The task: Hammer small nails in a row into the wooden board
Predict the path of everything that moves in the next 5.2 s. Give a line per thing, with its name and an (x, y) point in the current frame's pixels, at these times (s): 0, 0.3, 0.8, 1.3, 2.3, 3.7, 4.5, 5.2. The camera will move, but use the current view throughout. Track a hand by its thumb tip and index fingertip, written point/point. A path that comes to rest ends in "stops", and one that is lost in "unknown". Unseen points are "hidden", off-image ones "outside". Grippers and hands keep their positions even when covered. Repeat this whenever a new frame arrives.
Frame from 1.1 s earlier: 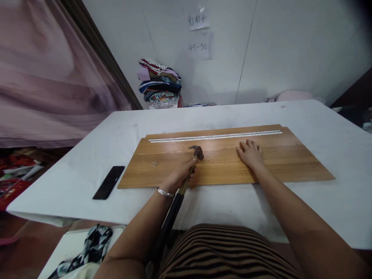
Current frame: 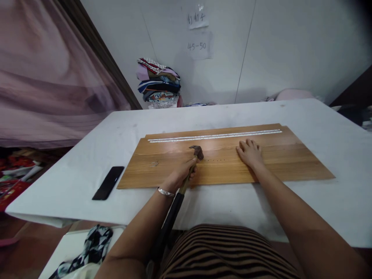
claw hammer with black grip: (181, 195) (180, 195) (180, 194) (179, 195) (180, 194) (181, 194) (180, 192) (217, 171)
left hand: (196, 157)/(198, 162) (197, 157)/(199, 162) (196, 157)/(198, 162) (197, 157)/(199, 162) (196, 158)/(199, 162) (197, 157)/(199, 162) (194, 153)/(196, 158) (207, 143)/(206, 146)
right hand: (238, 147)/(239, 145) (238, 147)/(239, 145) (238, 147)/(239, 145) (238, 147)/(239, 145) (238, 147)/(239, 145) (238, 147)/(239, 145) (238, 147)/(239, 145) (203, 163)/(202, 155)

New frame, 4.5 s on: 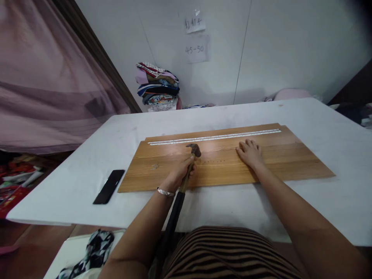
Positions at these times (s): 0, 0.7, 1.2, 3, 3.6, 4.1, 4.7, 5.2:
claw hammer with black grip: (181, 194) (217, 173) (222, 183) (220, 186) stops
left hand: (195, 155)/(196, 160) (207, 144)/(206, 147) (177, 158)/(179, 157) stops
right hand: (238, 147)/(239, 146) (203, 164)/(202, 156) (202, 170)/(201, 159) stops

